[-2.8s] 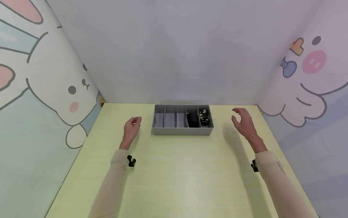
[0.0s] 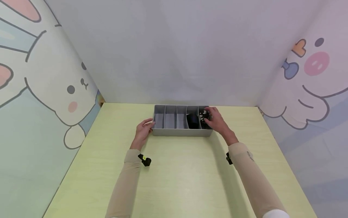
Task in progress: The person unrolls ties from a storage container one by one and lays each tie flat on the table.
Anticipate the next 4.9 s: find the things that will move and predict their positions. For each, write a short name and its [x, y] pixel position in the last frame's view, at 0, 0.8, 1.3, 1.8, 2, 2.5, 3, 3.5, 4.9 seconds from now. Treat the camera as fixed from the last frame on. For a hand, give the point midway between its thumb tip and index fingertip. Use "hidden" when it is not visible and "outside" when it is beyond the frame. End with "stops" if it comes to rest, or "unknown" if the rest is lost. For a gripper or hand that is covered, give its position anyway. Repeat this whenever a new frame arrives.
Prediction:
right hand: [207, 114] [202, 117] stops

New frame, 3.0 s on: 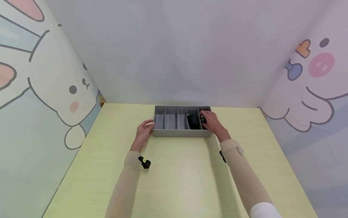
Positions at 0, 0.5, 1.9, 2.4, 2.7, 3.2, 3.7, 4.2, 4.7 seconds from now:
black tie with white floral pattern: [203, 119] [204, 120] [205, 119] [204, 119] [205, 117] [205, 116] [207, 114] [208, 112] [208, 111]
right hand: [202, 120] [202, 120] [202, 120] [202, 119] [202, 117] [202, 118] [204, 116] [207, 113] [208, 113]

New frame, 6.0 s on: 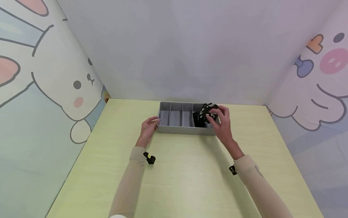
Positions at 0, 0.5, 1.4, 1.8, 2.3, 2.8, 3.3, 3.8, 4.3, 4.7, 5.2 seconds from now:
black tie with white floral pattern: [208, 113] [201, 116] [188, 123] [180, 127] [172, 130] [167, 132] [161, 135] [157, 137] [152, 136] [149, 137] [146, 138]
left hand: [158, 119] [158, 119] [158, 119] [158, 119] [158, 119] [158, 120] [155, 121] [150, 124] [145, 127] [140, 132] [137, 135]
right hand: [210, 115] [203, 119] [189, 127] [182, 131] [173, 133] [166, 135] [160, 139] [155, 141] [150, 141] [145, 141] [141, 143]

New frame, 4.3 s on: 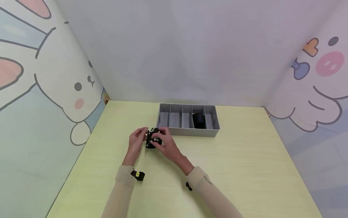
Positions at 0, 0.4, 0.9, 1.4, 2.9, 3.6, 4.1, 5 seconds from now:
black tie with white floral pattern: [153, 137] [149, 138] [146, 140] [143, 142] [140, 143] [144, 143] [147, 143] [150, 143]
left hand: [146, 129] [141, 133] [137, 137] [135, 139] [129, 142] [138, 145] stops
right hand: [150, 142] [146, 142] [141, 144] [138, 145] [141, 144] [144, 144] [149, 142] [156, 144]

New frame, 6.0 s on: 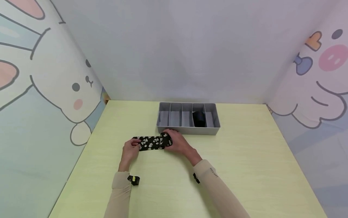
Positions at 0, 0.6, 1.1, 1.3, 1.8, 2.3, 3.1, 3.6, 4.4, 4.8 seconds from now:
black tie with white floral pattern: [153, 142] [155, 143] [156, 143] [157, 143] [158, 143] [159, 143] [161, 143] [163, 143] [165, 143] [167, 143]
right hand: [163, 142] [167, 142] [169, 142] [170, 143] [174, 143] [177, 143] [180, 143] [185, 143] [189, 144] [193, 144]

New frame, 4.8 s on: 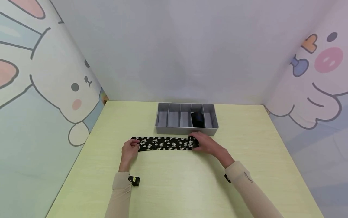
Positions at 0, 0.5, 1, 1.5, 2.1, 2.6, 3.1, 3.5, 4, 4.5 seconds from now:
black tie with white floral pattern: [166, 144] [167, 143] [168, 143] [169, 144] [171, 144] [174, 144] [175, 144] [177, 143] [178, 143] [181, 143]
right hand: [192, 144] [194, 144] [196, 143] [198, 143] [203, 145] [207, 145] [210, 145] [214, 145] [217, 145] [221, 145]

